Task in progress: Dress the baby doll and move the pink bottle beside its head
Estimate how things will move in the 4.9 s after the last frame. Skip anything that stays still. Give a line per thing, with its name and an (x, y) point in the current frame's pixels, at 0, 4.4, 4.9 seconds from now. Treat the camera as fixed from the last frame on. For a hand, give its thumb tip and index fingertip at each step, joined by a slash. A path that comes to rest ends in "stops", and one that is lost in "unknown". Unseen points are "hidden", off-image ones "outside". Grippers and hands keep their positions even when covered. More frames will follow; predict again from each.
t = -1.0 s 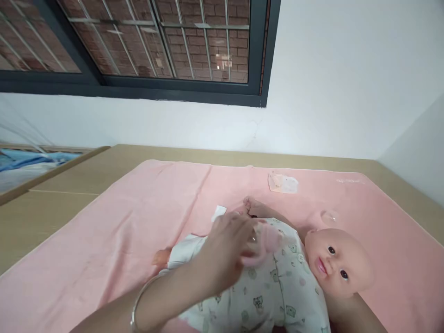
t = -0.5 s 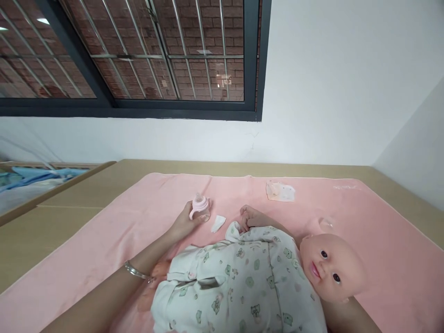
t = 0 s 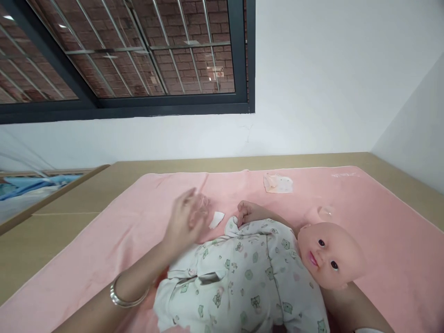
baby doll in white printed onesie: (253, 273) (252, 266) (244, 271)
left hand: (205, 214)/(202, 198) (289, 238)/(294, 246) (293, 237)/(295, 246)
right hand: (255, 243)/(252, 225) (321, 263)/(311, 252) unknown

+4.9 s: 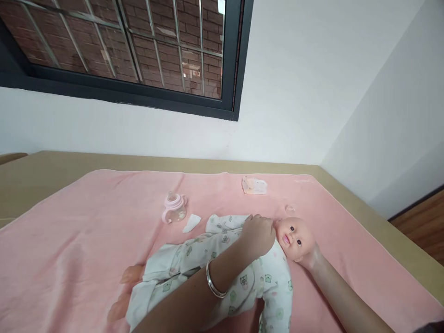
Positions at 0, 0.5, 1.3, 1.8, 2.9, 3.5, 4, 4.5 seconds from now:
pink baby bottle: (175, 208) (175, 208) (175, 208) (175, 208) (243, 192) (268, 202) stops
clear bottle cap: (290, 209) (290, 209) (279, 194) (162, 192) hidden hidden (275, 192) (275, 192)
left hand: (269, 227)/(270, 235) (264, 263)/(265, 244) (237, 314)/(241, 288) (235, 313)/(241, 292) (233, 308)/(239, 291) (231, 308)/(240, 290) (231, 309)/(240, 291) (227, 300)/(242, 283)

